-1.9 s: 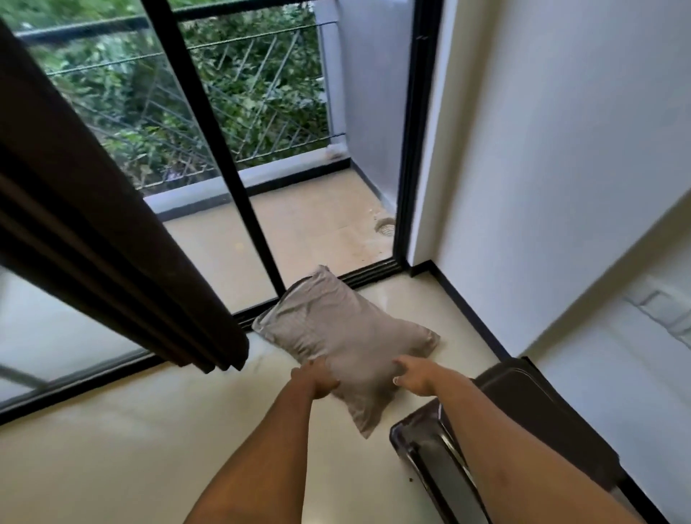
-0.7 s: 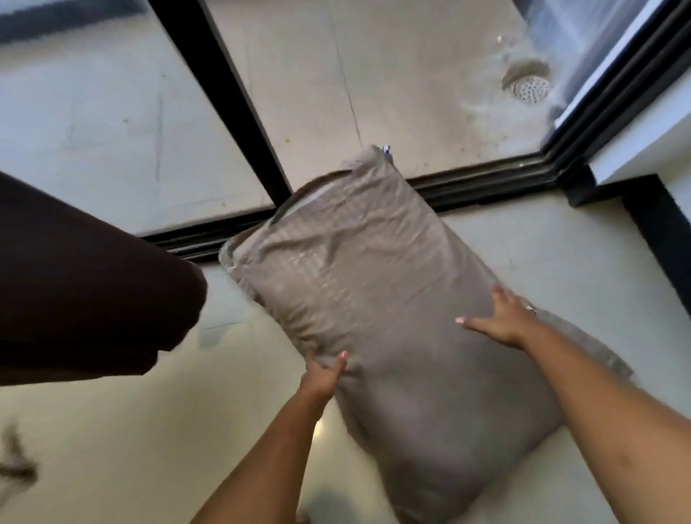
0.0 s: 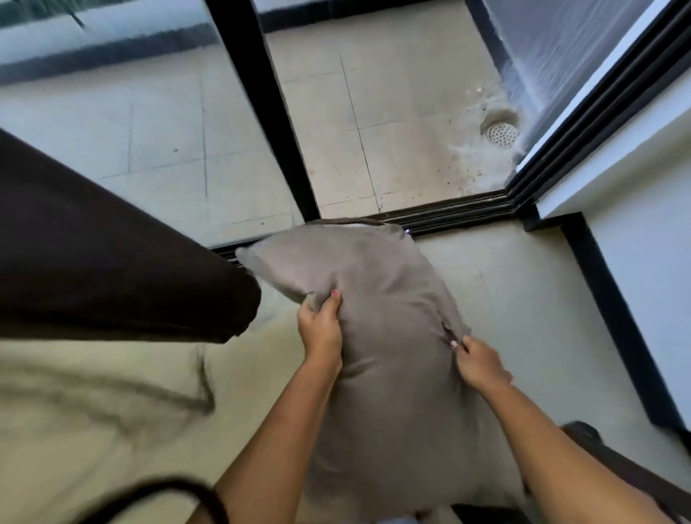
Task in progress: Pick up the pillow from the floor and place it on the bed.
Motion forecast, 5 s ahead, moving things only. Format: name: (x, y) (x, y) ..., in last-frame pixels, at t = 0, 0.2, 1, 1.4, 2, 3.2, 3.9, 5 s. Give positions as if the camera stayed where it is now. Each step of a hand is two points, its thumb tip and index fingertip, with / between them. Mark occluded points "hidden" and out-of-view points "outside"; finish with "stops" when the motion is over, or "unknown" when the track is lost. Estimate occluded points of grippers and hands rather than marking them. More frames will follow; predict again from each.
beige pillow: (389, 373) (326, 432) hidden hidden hidden hidden hidden hidden
left hand: (337, 294)/(336, 291) (320, 307)/(311, 321) unknown
right hand: (453, 346)/(456, 354) (370, 351)/(392, 339) unknown

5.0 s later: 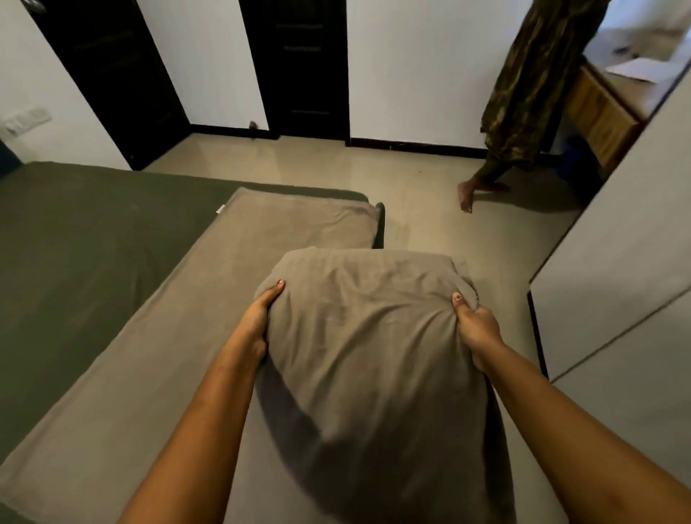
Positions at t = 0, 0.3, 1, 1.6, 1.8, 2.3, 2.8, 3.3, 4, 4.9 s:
beige pillow: (373, 384) (396, 271) (429, 134) (379, 93) (361, 90) (304, 73) (222, 76) (142, 78) (29, 108) outside
left hand: (288, 282)/(292, 294) (329, 188)/(326, 209) (367, 99)/(361, 112) (331, 62)/(327, 73) (313, 60)/(306, 75) (273, 71)/(269, 91) (189, 72)/(189, 87) (113, 75)/(116, 95) (5, 111)/(11, 132) outside
right hand: (459, 289)/(460, 307) (472, 200)/(470, 224) (442, 73)/(449, 85) (383, 53)/(388, 56) (359, 51)/(362, 54) (291, 40)/(289, 41) (198, 44)/(195, 46) (109, 46)/(104, 49) outside outside

